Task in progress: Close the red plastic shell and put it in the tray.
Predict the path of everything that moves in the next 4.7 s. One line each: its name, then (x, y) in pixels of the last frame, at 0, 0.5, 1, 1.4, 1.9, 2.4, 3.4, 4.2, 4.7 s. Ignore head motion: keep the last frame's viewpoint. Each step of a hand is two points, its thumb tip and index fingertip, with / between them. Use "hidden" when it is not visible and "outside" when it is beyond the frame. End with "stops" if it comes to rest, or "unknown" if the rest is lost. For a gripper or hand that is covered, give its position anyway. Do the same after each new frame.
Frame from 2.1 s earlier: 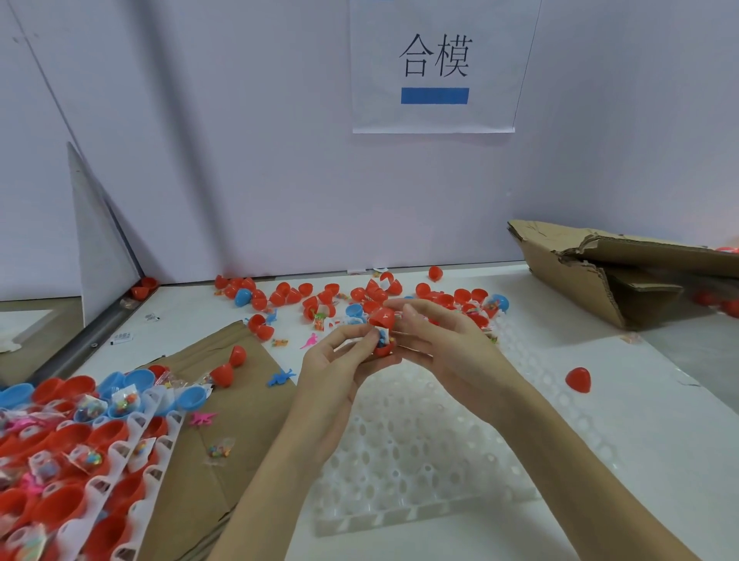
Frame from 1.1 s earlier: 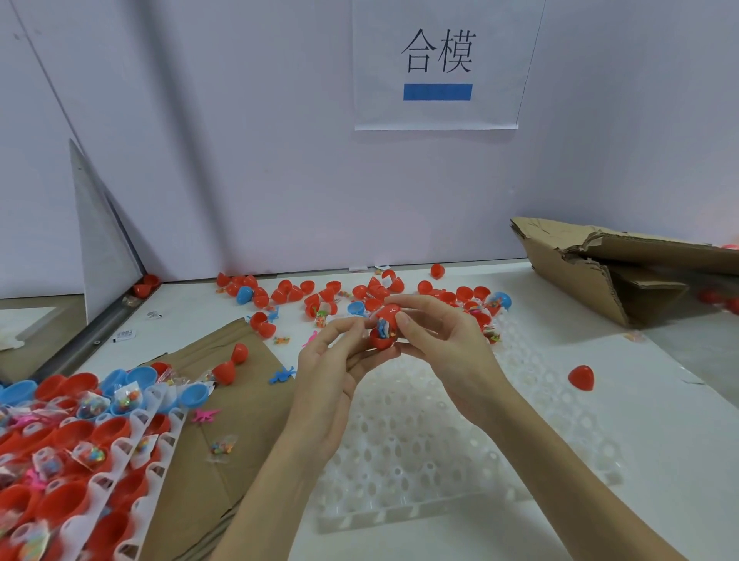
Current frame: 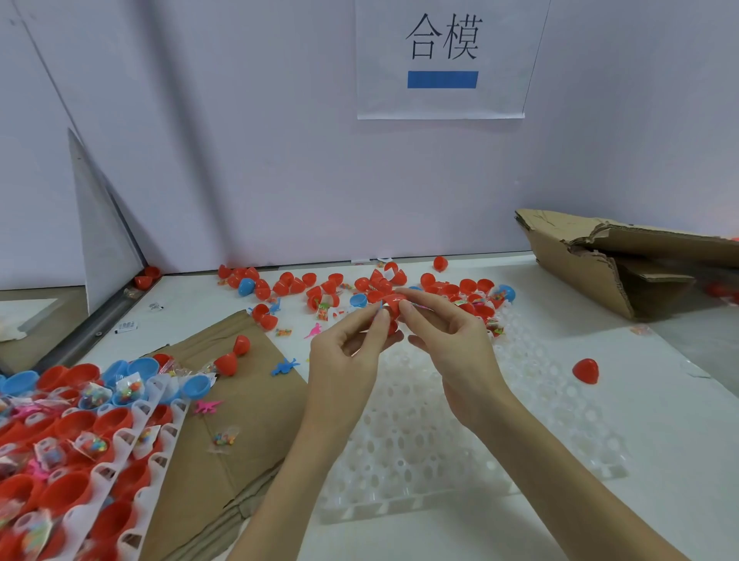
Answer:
red plastic egg shell: (391, 311) (377, 319) (389, 312) (388, 312) (391, 310) (387, 314) (380, 314) (386, 308) (385, 309)
left hand: (382, 313)/(393, 301) (366, 313)/(370, 310) (390, 320)/(388, 309) (379, 318)/(383, 307) (387, 321)/(389, 307) (377, 319)/(382, 303) (367, 314)/(366, 306) (377, 309)/(374, 292) (372, 308)/(374, 293)
right hand: (404, 299)/(401, 285) (390, 308)/(384, 291) (404, 303)/(399, 289) (401, 304)/(395, 290) (402, 301)/(400, 288) (398, 306)/(396, 291) (390, 312)/(384, 294) (396, 304)/(392, 286) (393, 307)/(391, 289)

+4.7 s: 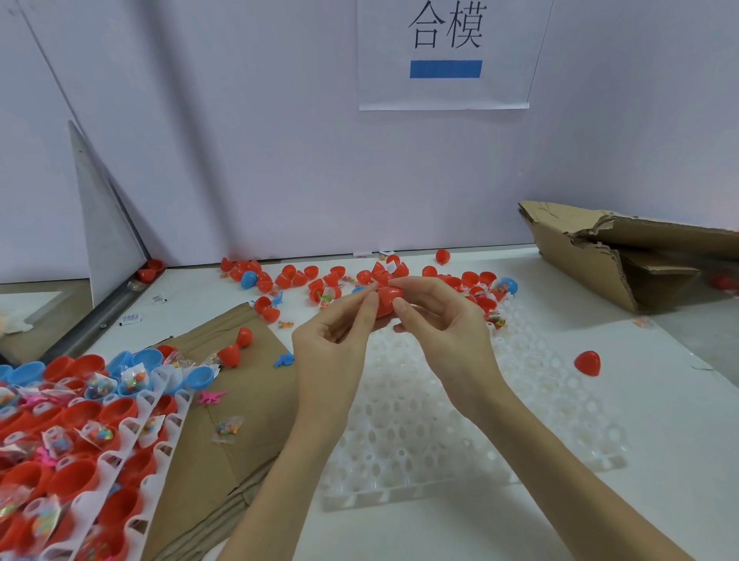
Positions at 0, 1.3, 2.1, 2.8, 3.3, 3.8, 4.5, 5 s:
left hand: (373, 300)/(376, 285) (375, 306)/(367, 284) (374, 304)/(376, 286) (376, 302)/(372, 276) (381, 301)/(381, 290) (388, 307)/(395, 299) (387, 304)/(400, 310) (401, 314)/(392, 302)
right hand: (394, 298)/(392, 280) (398, 301)/(396, 283) (402, 296)/(398, 276) (399, 297)/(395, 273) (370, 324)/(394, 277) (397, 315)/(404, 278) (377, 326)/(388, 284) (384, 324)/(387, 290)

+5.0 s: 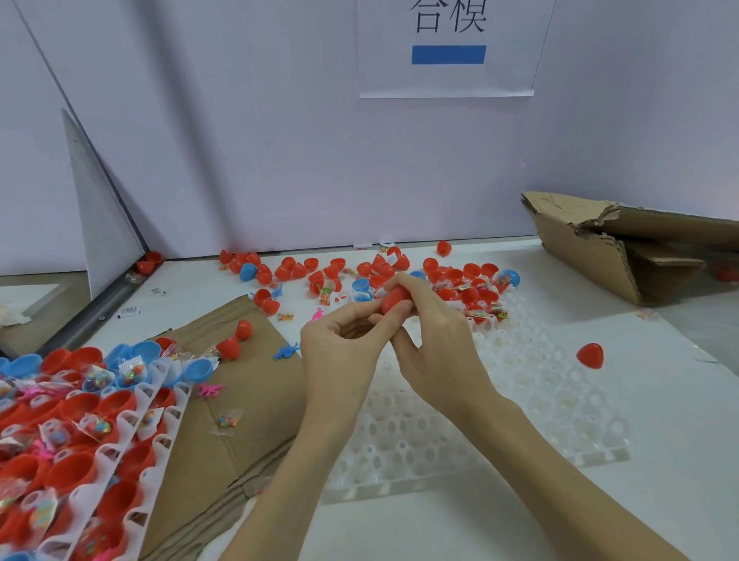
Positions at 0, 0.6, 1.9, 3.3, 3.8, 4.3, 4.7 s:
red plastic egg shell: (395, 302) (404, 297) (400, 300) hidden hidden (514, 246) hidden
left hand: (402, 306)/(394, 294) (387, 298)/(401, 293) (400, 302)/(401, 300) (333, 276)/(373, 306) (325, 278)/(362, 307) (328, 280)/(366, 310) (324, 277)/(359, 308)
right hand: (385, 316)/(388, 281) (390, 309)/(392, 277) (392, 312)/(391, 283) (513, 235)/(499, 230) (537, 279)/(534, 266) (527, 261)/(520, 244) (554, 213)/(539, 196)

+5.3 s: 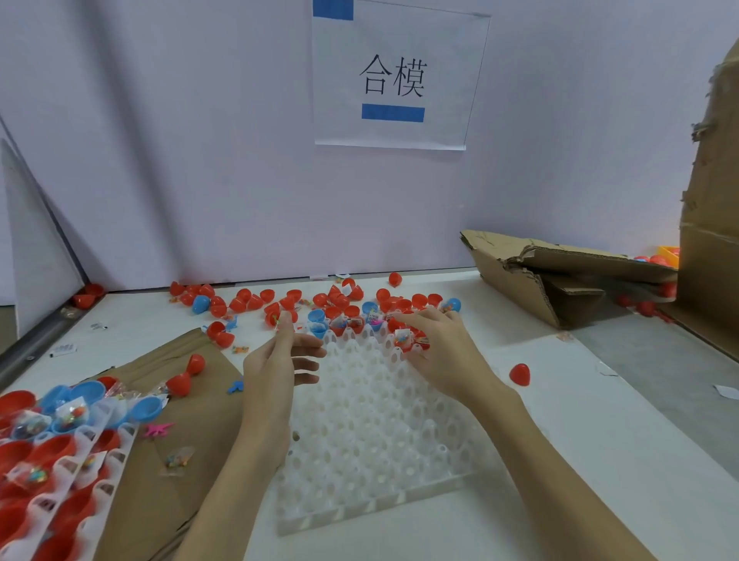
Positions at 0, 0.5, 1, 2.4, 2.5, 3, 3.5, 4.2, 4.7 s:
red plastic egg shell: (403, 339) (404, 339) (369, 345) (367, 354) stops
left hand: (284, 314)/(319, 342) (287, 317)/(324, 343) (356, 345)/(349, 330) (347, 347)/(346, 332) (348, 347)/(348, 340) (350, 346)/(353, 342) (360, 349)/(363, 346) (367, 355)/(372, 346) (362, 355)/(369, 344)
right hand: (402, 347)/(397, 311) (401, 342)/(395, 318) (377, 342)/(371, 324) (371, 356)/(362, 343) (371, 356)/(361, 344) (365, 351)/(363, 350) (370, 346)/(364, 345) (370, 345)/(360, 342) (368, 346)/(363, 318)

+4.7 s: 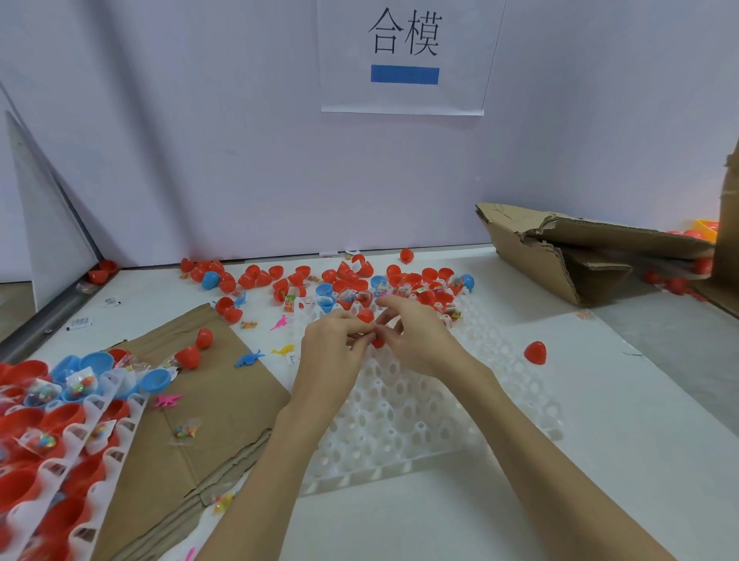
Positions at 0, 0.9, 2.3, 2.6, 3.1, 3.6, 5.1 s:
red plastic egg shell: (373, 330) (373, 312) (374, 300) (370, 296) (367, 295) (379, 301) (392, 297)
left hand: (370, 331)/(377, 320) (371, 311)/(374, 306) (363, 298)/(365, 287) (371, 299)/(362, 285) (369, 297)/(363, 286) (380, 304)/(375, 293) (379, 298)/(386, 295)
right hand: (376, 322)/(372, 294) (372, 307)/(380, 285) (376, 297)/(382, 283) (378, 296)/(372, 273) (365, 314)/(363, 276) (369, 318)/(378, 279) (379, 311)/(386, 277)

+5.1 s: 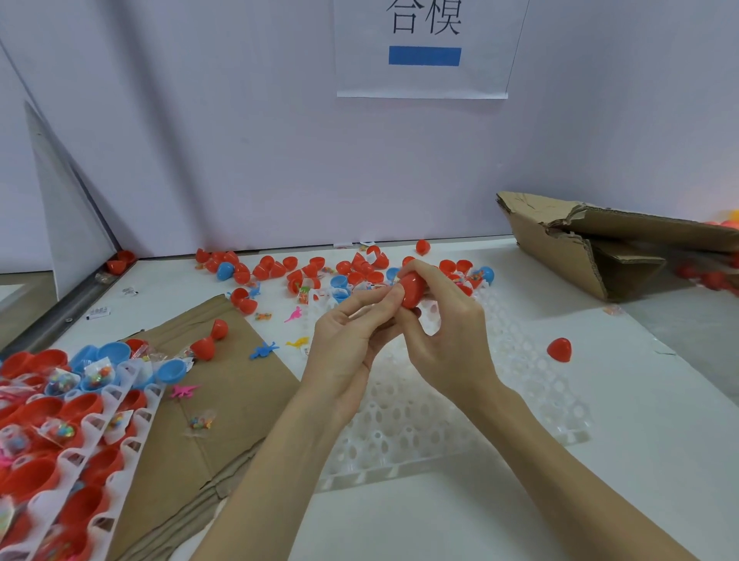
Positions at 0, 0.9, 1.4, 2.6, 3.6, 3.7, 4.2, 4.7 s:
red plastic egg shell: (410, 290) (405, 292) (401, 291) (398, 295) (438, 269) (466, 252) (605, 201) hidden
left hand: (397, 291)/(404, 288) (413, 299)/(402, 280) (392, 286)/(398, 291) (378, 286)/(411, 289) (337, 281)/(384, 305) (332, 281)/(379, 307) (335, 285)/(382, 313) (339, 288)/(384, 316)
right hand: (396, 304)/(404, 269) (401, 305)/(405, 272) (391, 303)/(399, 263) (389, 310)/(389, 265) (449, 258)/(412, 275) (487, 241)/(433, 258) (486, 235)/(468, 234) (466, 309)/(467, 280)

